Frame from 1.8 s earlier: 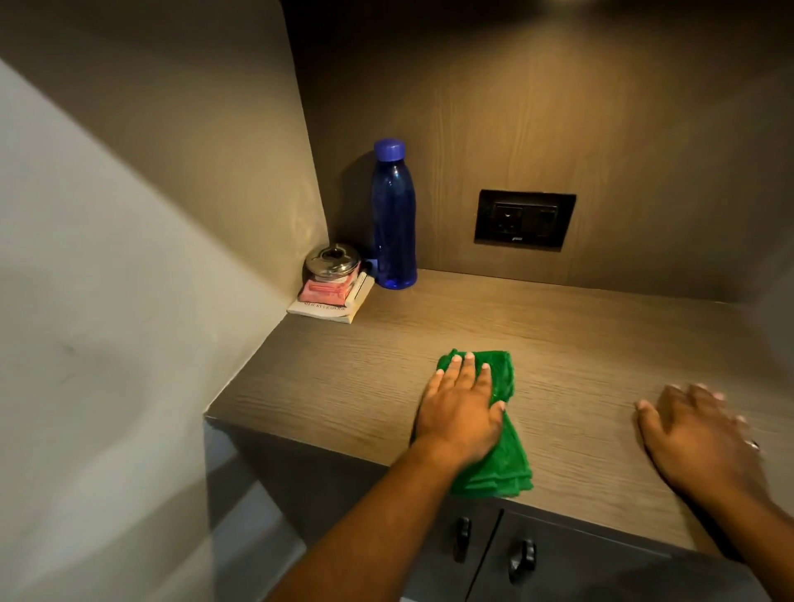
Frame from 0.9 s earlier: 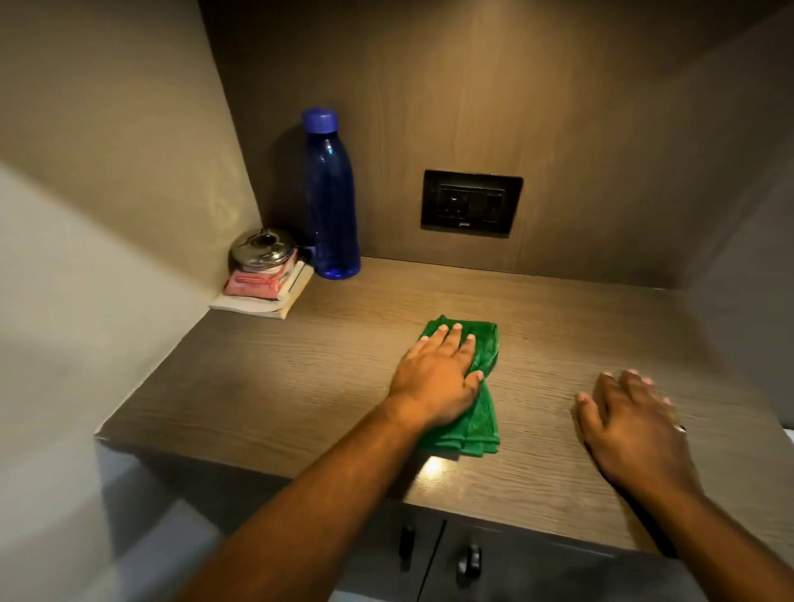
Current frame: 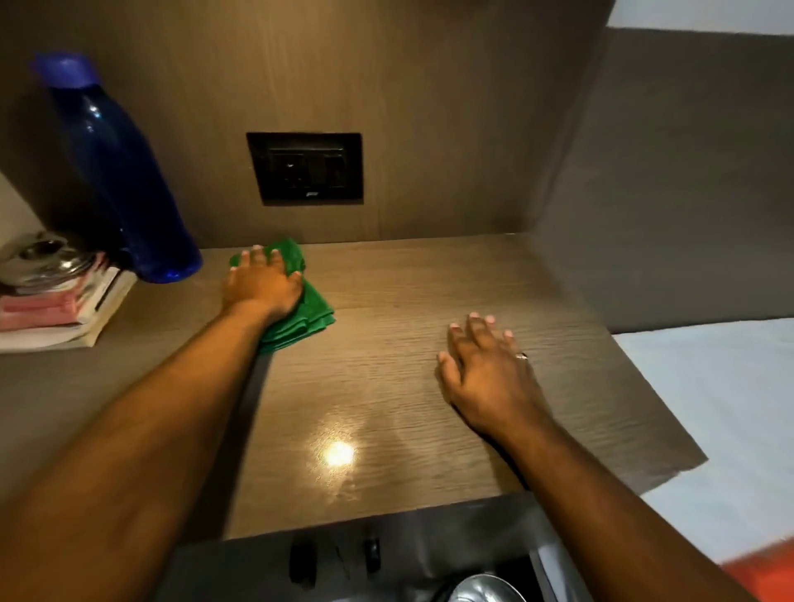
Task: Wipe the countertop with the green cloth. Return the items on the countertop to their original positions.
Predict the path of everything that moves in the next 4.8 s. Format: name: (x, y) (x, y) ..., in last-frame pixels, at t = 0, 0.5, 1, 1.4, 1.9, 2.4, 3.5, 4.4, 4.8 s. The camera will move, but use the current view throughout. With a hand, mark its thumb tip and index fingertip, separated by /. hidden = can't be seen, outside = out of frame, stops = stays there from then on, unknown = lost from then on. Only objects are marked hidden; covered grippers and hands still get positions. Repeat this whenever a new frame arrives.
green cloth: (285, 298) (326, 280) (421, 425) (407, 421) (582, 439) outside outside hidden hidden
left hand: (295, 272)/(270, 250) (338, 267)/(311, 247) (416, 364)/(403, 333) (386, 409)/(361, 417) (579, 412)/(564, 372) outside outside (78, 470)/(80, 419) outside/(1, 314)
right hand: (443, 353)/(454, 325) (445, 351)/(457, 322) (485, 361)/(487, 364) (414, 387)/(448, 403) (639, 395)/(574, 408) outside outside (147, 446)/(198, 386) outside/(80, 179)

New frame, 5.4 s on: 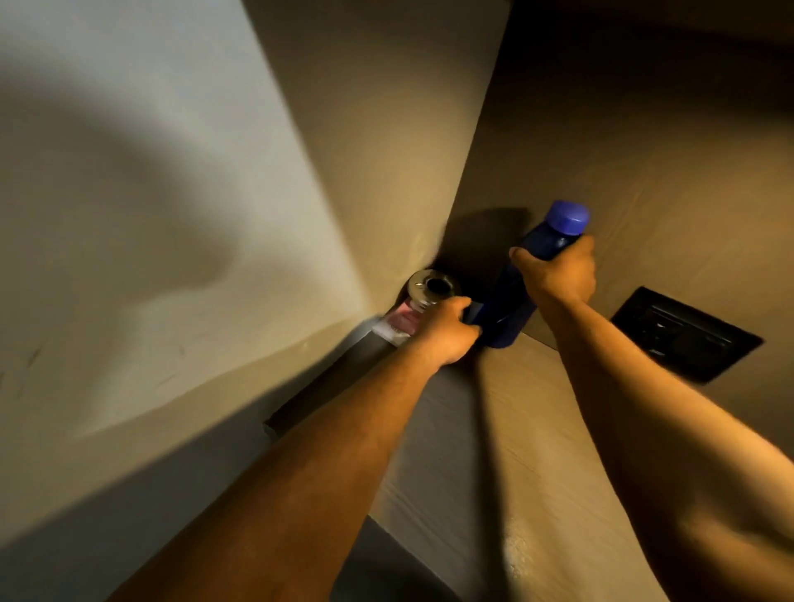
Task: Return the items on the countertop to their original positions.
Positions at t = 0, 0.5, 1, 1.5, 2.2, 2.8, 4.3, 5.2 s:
blue water bottle: (527, 276) (700, 387) outside outside outside stops
round metal ashtray: (432, 289) (432, 289) (432, 289) (432, 289) (436, 290) (468, 296) (515, 355) (513, 354)
pink wet wipes pack: (406, 318) (406, 318) (406, 318) (406, 318) (406, 318) (406, 318) (440, 302) (676, 464)
black and white marker: (455, 337) (455, 337) (455, 337) (455, 337) (455, 337) (455, 337) (455, 337) outside
left hand: (476, 331)/(469, 305) (658, 424)/(663, 402) outside outside (424, 299)/(430, 292) (444, 297)/(448, 286) (444, 322)/(419, 296) (647, 472)/(659, 428)
right hand: (513, 249)/(558, 245) (708, 342)/(784, 349) outside outside (457, 307)/(464, 312) (478, 309)/(476, 310) (461, 368)/(464, 374) outside

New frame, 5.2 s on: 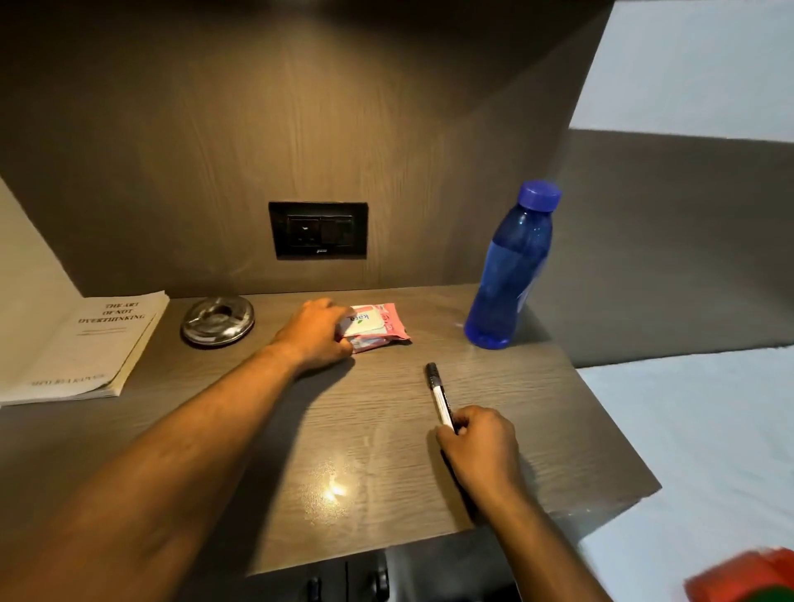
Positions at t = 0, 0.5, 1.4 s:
black and white marker: (440, 402) (462, 408) (462, 408)
white paperback book: (89, 346) (89, 346) (28, 399)
left hand: (351, 345)/(349, 307) (278, 329)/(254, 283) (25, 454)/outside
right hand: (439, 428)/(442, 433) (353, 365)/(359, 366) (87, 422)/(90, 440)

